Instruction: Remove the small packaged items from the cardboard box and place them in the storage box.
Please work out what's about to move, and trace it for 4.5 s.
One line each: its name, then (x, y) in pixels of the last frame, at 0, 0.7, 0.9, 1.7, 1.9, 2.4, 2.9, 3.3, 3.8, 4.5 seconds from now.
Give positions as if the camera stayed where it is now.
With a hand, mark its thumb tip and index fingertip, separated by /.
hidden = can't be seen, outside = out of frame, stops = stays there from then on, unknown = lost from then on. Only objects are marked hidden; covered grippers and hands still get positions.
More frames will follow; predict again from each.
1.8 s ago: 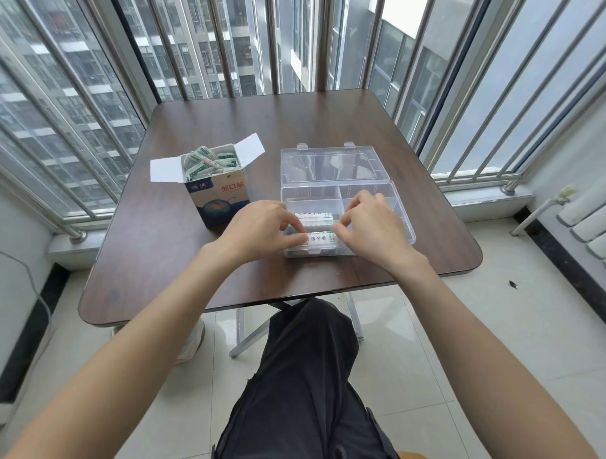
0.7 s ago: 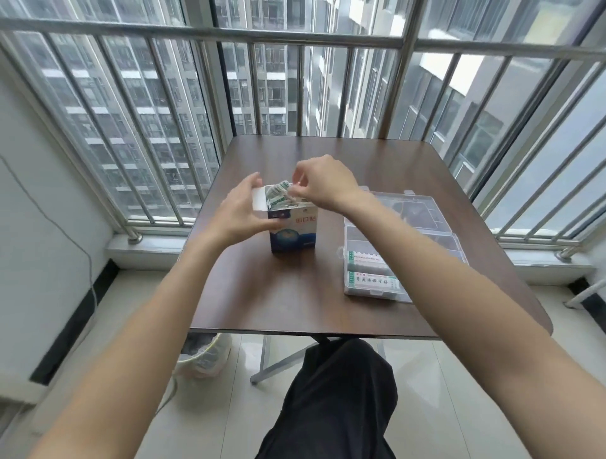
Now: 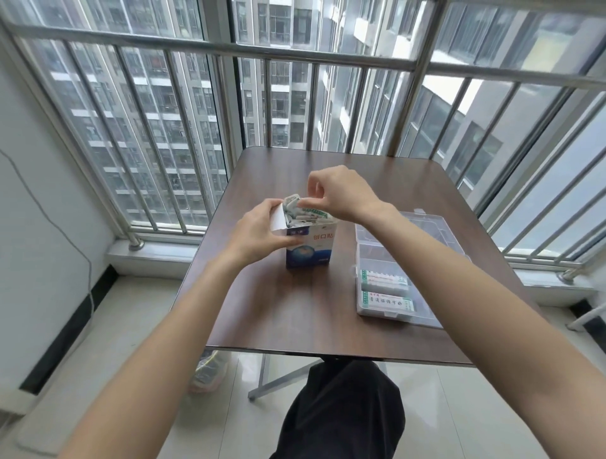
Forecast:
bunch of wrapped bandages: (299, 206) (301, 204) (315, 192) (334, 153) (353, 154) (412, 245) (401, 252) (355, 245) (371, 251) (365, 256)
white and green wrapped bandage: hidden hidden hidden hidden hidden (426, 269) (419, 277) (389, 300) (391, 304) hidden
white and green wrapped bandage: hidden hidden hidden hidden hidden hidden hidden hidden (388, 258) (388, 297)
left hand: (303, 238)/(285, 201) (302, 236)/(284, 201) (302, 237)/(284, 199) (327, 153)/(337, 148) (350, 161)/(359, 162) (419, 260)/(420, 255) (408, 262)/(405, 253) (363, 257)/(360, 253) (381, 264)/(380, 254) (370, 265)/(372, 263)
right hand: (298, 201)/(313, 195) (307, 191)/(310, 192) (320, 181)/(319, 181) (342, 142)/(338, 141) (368, 150)/(373, 131) (432, 266)/(437, 242) (426, 273)/(426, 247) (392, 289)/(396, 291) (402, 254)/(402, 268) (402, 292)/(403, 289)

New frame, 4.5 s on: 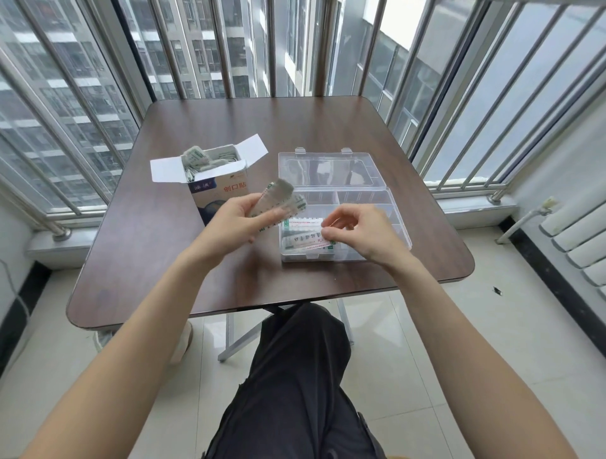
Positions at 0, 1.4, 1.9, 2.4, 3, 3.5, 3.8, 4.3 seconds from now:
bunch of wrapped bandages: (278, 202) (291, 210) (282, 218) (287, 195) (288, 193) (302, 210) (306, 217) (308, 208)
white and green wrapped bandage: hidden hidden hidden hidden (300, 209) (310, 229) (313, 244) (313, 244)
left hand: (285, 211)/(287, 208) (288, 207)/(289, 214) (290, 227)/(283, 223) (293, 199)/(292, 189) (288, 196)/(288, 190) (306, 214)/(301, 209) (313, 228)/(308, 219) (304, 207)/(302, 219)
right hand: (322, 233)/(323, 230) (295, 238)/(297, 218) (297, 238)/(300, 224) (315, 195)/(318, 197) (321, 242)/(322, 242) (337, 226)/(334, 232) (327, 225)/(330, 226) (326, 211)/(334, 214)

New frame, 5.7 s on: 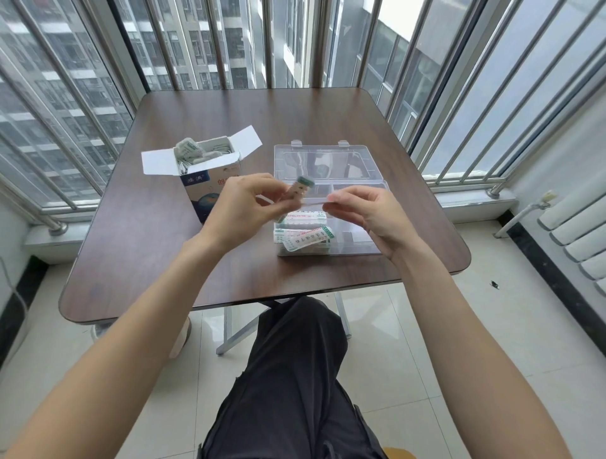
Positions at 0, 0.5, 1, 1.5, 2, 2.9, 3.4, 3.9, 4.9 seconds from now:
bunch of wrapped bandages: (295, 190) (270, 181) (305, 206) (306, 213) stops
white and green wrapped bandage: (313, 201) (299, 207) (303, 216) hidden hidden hidden hidden hidden hidden
left hand: (302, 203)/(300, 194) (263, 175)/(269, 176) (310, 198)/(307, 196) (308, 197)/(301, 199) (288, 233)/(287, 229) (294, 221)/(291, 223) (303, 232)/(298, 222) (305, 234)/(301, 227) (296, 208)/(297, 204)
right hand: (331, 197)/(327, 201) (311, 196)/(308, 195) (332, 201)/(318, 193) (306, 245)/(303, 240) (307, 242)/(306, 238) (320, 232)/(308, 237) (336, 219)/(317, 215) (331, 211)/(320, 215) (316, 195)/(314, 199)

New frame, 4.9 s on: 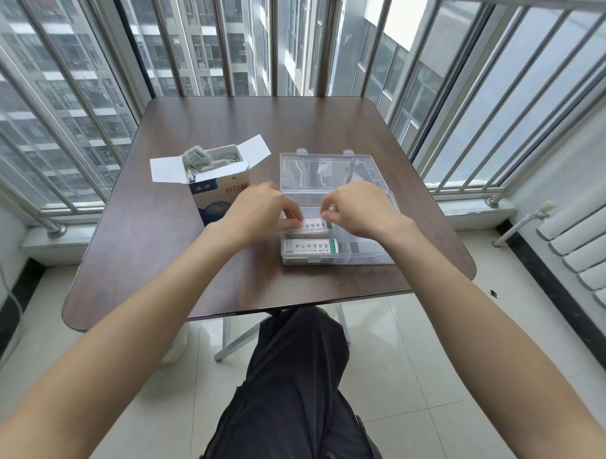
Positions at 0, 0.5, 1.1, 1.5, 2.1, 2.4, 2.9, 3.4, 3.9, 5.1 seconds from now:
bunch of wrapped bandages: hidden (197, 158) (199, 165) (203, 150) (215, 127) (218, 125) (284, 155) (335, 199) (346, 202) (332, 189)
left hand: (303, 217)/(303, 213) (291, 198)/(287, 203) (222, 202)/(197, 159) (216, 200)/(189, 155) (206, 154)/(183, 133) (183, 122)/(186, 123) (285, 150)/(289, 146) (345, 215)/(343, 192) (341, 207)/(350, 194) (329, 193)/(340, 181)
right hand: (323, 204)/(320, 208) (321, 189)/(319, 191) (216, 176)/(218, 171) (204, 123)/(212, 124) (235, 108)/(238, 110) (235, 104)/(239, 108) (302, 137)/(304, 140) (339, 199)/(349, 190) (352, 198)/(358, 186) (353, 184)/(358, 175)

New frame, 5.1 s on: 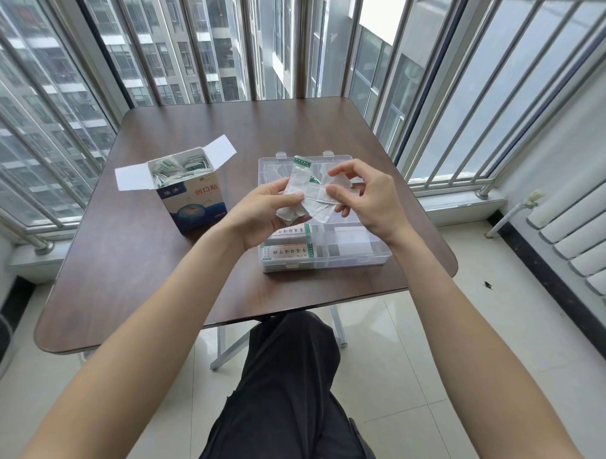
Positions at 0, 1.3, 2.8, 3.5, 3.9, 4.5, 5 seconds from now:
bunch of wrapped bandages: (303, 193) (293, 193) (321, 212) (319, 210) (323, 203) (366, 212) (362, 245)
white and green wrapped bandage: (331, 191) (362, 217) (359, 249) (359, 249) hidden hidden hidden
white and green wrapped bandage: hidden hidden (339, 217) (363, 218) (356, 243) (359, 252) hidden
left hand: (304, 197)/(315, 184) (293, 200)/(299, 187) (327, 223)/(324, 204) (314, 213)/(319, 203) (315, 203)/(319, 198) (355, 207)/(364, 201) (358, 232)/(356, 223)
right hand: (327, 187)/(332, 177) (368, 216)/(362, 214) (367, 232)/(362, 234) (378, 206)/(385, 204) (367, 239)/(365, 230) (381, 219)/(383, 196) (369, 237)/(370, 235)

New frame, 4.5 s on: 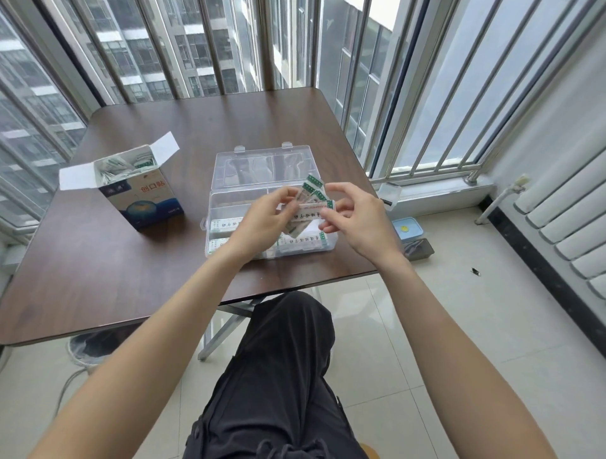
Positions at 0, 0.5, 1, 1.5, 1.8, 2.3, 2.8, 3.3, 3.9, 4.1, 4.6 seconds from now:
bunch of wrapped bandages: (309, 203) (308, 236) (303, 241) (308, 240) (304, 241) (300, 242) (296, 237) (299, 239) (298, 241) (299, 240) (291, 243)
left hand: (297, 199)/(307, 193) (302, 223)/(303, 214) (301, 234)/(294, 226) (303, 234)/(292, 230) (301, 239)/(296, 233) (298, 236)/(293, 230) (296, 243)/(291, 225) (302, 242)/(290, 226) (294, 239)/(287, 229) (291, 244)/(297, 237) (242, 219)/(246, 216)
right hand: (322, 210)/(325, 187) (313, 228)/(315, 226) (311, 227)/(307, 227) (317, 217)/(311, 220) (325, 217)/(312, 218) (321, 221)/(315, 217) (331, 219)/(318, 219) (322, 223)/(311, 221) (323, 220)/(317, 223) (324, 218)/(308, 221) (294, 203)/(276, 204)

